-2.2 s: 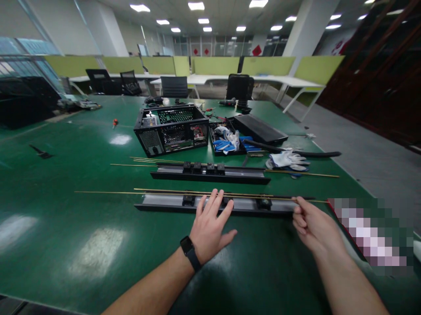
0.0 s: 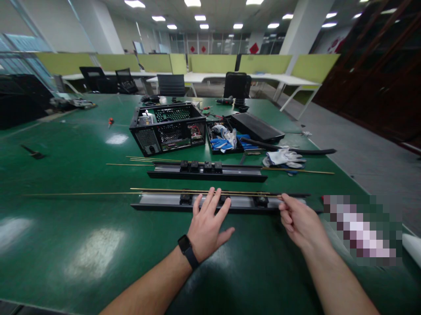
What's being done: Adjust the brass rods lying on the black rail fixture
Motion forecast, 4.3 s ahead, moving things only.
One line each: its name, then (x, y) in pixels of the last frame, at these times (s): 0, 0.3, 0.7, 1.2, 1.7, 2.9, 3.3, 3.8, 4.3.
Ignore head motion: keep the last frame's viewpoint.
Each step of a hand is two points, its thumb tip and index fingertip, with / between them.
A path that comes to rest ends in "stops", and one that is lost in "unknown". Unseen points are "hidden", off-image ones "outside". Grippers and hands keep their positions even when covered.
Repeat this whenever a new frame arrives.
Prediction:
right hand: (279, 192)/(279, 198) (275, 192)/(274, 199) (272, 193)/(273, 201) (277, 191)/(276, 198) (272, 193)/(272, 200) stops

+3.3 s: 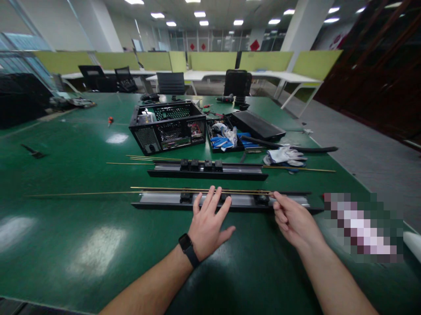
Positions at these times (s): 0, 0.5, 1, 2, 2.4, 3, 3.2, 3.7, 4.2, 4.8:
long thin brass rod: (164, 192) (166, 192) (166, 192) (170, 191) (172, 192) stops

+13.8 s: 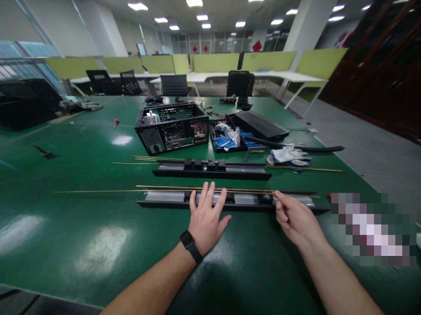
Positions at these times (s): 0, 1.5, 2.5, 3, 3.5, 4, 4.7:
long thin brass rod: (186, 191) (188, 191) (190, 191) (190, 191) (193, 190) stops

